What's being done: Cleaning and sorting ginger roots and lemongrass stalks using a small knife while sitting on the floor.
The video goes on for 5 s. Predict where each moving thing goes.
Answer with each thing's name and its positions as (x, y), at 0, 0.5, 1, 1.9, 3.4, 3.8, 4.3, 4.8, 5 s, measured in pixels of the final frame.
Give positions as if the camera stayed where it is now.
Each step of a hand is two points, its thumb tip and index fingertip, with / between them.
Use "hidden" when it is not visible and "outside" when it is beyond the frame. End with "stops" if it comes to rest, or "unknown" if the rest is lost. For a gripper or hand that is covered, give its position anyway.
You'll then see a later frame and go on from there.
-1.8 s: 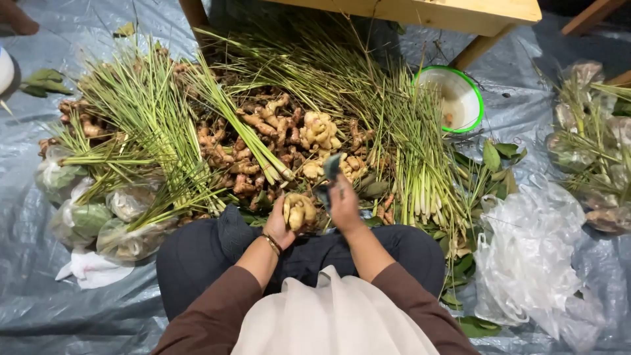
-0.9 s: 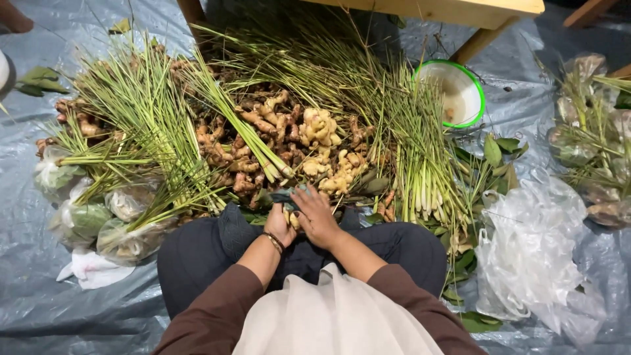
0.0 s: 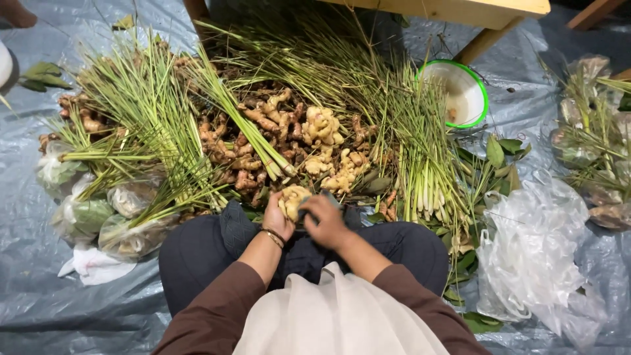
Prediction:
large pale knobbly ginger root: (293, 201) (294, 205) (291, 210) hidden (316, 216) (309, 213) (322, 230) (314, 223) (311, 220)
grey-green cloth: (308, 212) (318, 207) (299, 200) (289, 205) (343, 198) (323, 213) (349, 195) (306, 223) (323, 214)
left hand: (280, 192)/(291, 188) (282, 191)/(288, 195) (279, 190)/(301, 194) (281, 196)/(297, 198) (310, 211)/(310, 209) (303, 205)/(304, 204) (327, 241)/(321, 226) (311, 231)/(315, 218) (322, 229)/(317, 216)
right hand: (306, 215)/(299, 208) (321, 204)/(318, 199) (293, 224)/(293, 215) (293, 225)/(294, 209) (359, 186)/(351, 193) (316, 216)/(319, 195) (361, 186)/(355, 183) (307, 216)/(306, 207) (327, 201)/(326, 208)

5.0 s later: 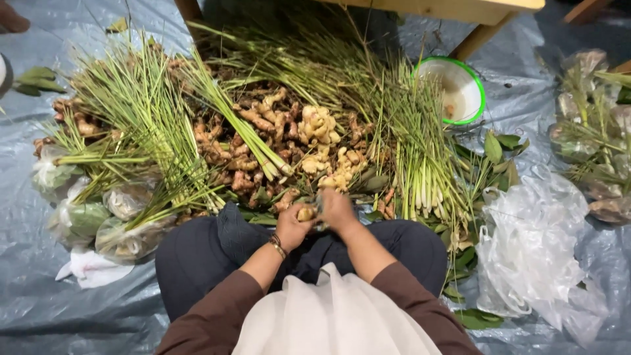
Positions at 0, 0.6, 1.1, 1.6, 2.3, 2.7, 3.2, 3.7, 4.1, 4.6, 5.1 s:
large pale knobbly ginger root: (307, 213) (315, 220) (311, 196) (317, 201) (309, 200) (310, 192) (314, 200) (299, 212) (311, 223) (303, 209) (305, 204)
grey-green cloth: (319, 206) (320, 210) (319, 211) (338, 201) (325, 206) (352, 182) (331, 192) (308, 194) (318, 200) (310, 193) (318, 196)
left hand: (318, 221)/(313, 208) (308, 209)/(306, 216) (310, 211)/(306, 207) (314, 214)/(311, 208) (308, 212)/(306, 207) (298, 202)/(299, 204) (298, 196)/(293, 195) (309, 216)/(303, 210) (318, 229)/(314, 215) (300, 206)/(298, 204) (294, 202)/(294, 201)
right hand: (322, 194)/(322, 200) (324, 195)/(320, 200) (314, 193)/(322, 181) (346, 182)/(335, 186) (322, 195)/(333, 195) (343, 181)/(342, 170) (324, 193)/(323, 187) (310, 204)/(303, 187) (324, 190)/(323, 197) (312, 203)/(305, 184) (308, 203)/(309, 186)

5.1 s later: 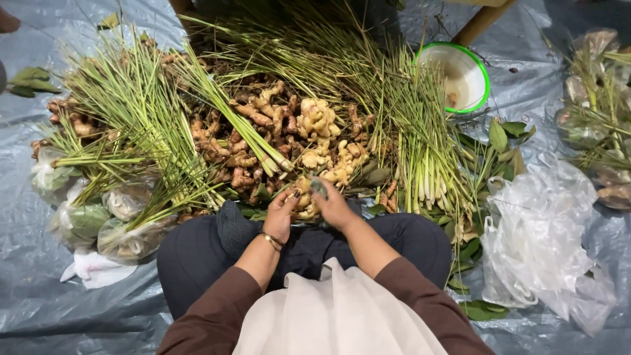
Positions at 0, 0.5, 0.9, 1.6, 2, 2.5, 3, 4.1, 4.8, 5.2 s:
large pale knobbly ginger root: (306, 197) (313, 199) (313, 206) (313, 217) (307, 199) (316, 205) (309, 202) (322, 204) (317, 208) (309, 191)
grey-green cloth: (318, 188) (347, 183) (301, 205) (318, 192) (339, 189) (332, 184) (319, 188) (341, 177) (323, 186) (339, 187)
left hand: (295, 195)/(294, 194) (309, 204)/(304, 196) (314, 213)/(311, 206) (305, 204)/(304, 203) (305, 206)/(300, 193) (310, 209)/(308, 198) (312, 213)/(307, 200) (312, 212)/(311, 205) (312, 213)/(307, 203) (306, 203)/(298, 197)
right hand: (308, 196)/(308, 179) (351, 160)/(342, 170) (304, 199)/(302, 198) (311, 193)/(314, 191) (342, 167)/(338, 168) (326, 178)/(326, 188) (316, 190)/(317, 186) (338, 169)/(332, 178) (310, 194)/(321, 190) (342, 171)/(333, 171)

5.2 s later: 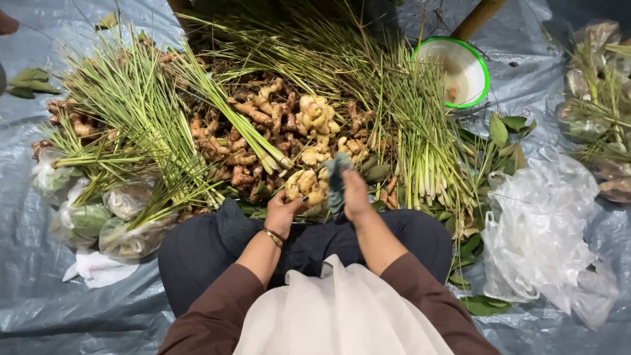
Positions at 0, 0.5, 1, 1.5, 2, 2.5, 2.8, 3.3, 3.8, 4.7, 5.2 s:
large pale knobbly ginger root: (307, 186) (307, 188) (343, 145) (340, 107) (330, 114) stops
grey-green cloth: (336, 182) (331, 181) (359, 161) (353, 122) (341, 112) (312, 107) (312, 94) (332, 91) (306, 144) (318, 158) (315, 174)
left hand: (305, 198)/(296, 192) (308, 202)/(299, 194) (267, 193)/(266, 176) (213, 179)/(213, 178) (220, 179)/(223, 181) (223, 180)/(225, 183) (223, 181)/(226, 183) (221, 183)/(224, 185) (223, 179)/(225, 181) (238, 168)/(241, 161) (289, 194)/(291, 193)
right hand: (339, 166)/(331, 166) (335, 169)/(327, 169) (351, 151)/(354, 147) (352, 109)/(352, 111) (333, 117)/(342, 112) (301, 119)/(309, 107) (307, 106)/(315, 94) (332, 89)/(331, 90) (297, 171)/(305, 144) (323, 172)/(322, 162) (322, 194)/(320, 168)

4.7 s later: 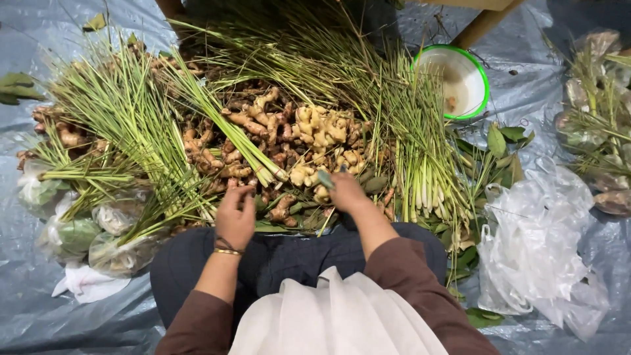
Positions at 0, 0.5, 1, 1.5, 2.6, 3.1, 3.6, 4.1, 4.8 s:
grey-green cloth: (326, 178) (322, 193) (321, 194) (298, 203) (326, 192) (335, 179) (373, 90) outside outside
small pale ginger root: (321, 193) (318, 203) (315, 214) (301, 221) (329, 211) (320, 179) (351, 82) outside outside
left hand: (248, 195)/(251, 188) (296, 213)/(298, 211) (310, 214)/(312, 213) (305, 212)/(308, 215) (324, 218)/(321, 215) (316, 190)/(316, 186) (349, 98)/(339, 90) outside outside
right hand: (332, 193)/(330, 181) (329, 213)/(327, 186) (319, 207)/(320, 195) (303, 206)/(306, 202) (334, 183)/(326, 189) (320, 184)/(325, 177) (365, 86)/(372, 84) outside outside

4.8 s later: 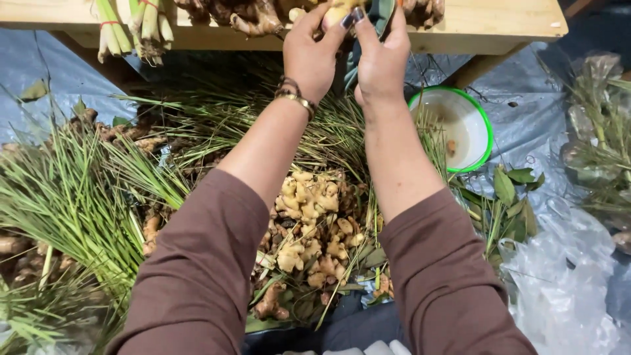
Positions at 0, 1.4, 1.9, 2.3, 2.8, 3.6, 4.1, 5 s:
grey-green cloth: (373, 25) (316, 290) (325, 297) (316, 319) (309, 314) (364, 273) (328, 302) (305, 343)
small pale ginger root: (342, 10) (313, 316) (308, 309) (308, 340) (294, 317) (311, 301) (314, 322) (308, 352)
left hand: (343, 25)/(331, 5) (314, 334)/(308, 319) (311, 331)/(303, 315) (307, 327)/(304, 330) (299, 312)/(298, 306) (298, 315)/(295, 310) (316, 331)/(310, 319) (307, 328)/(300, 344)
right hand: (360, 18)/outside (320, 298)/(311, 284) (313, 315)/(314, 276) (312, 325)/(307, 324) (303, 332)/(303, 294) (381, 256)/(360, 263) (326, 307)/(314, 297) (317, 346)/(299, 317)

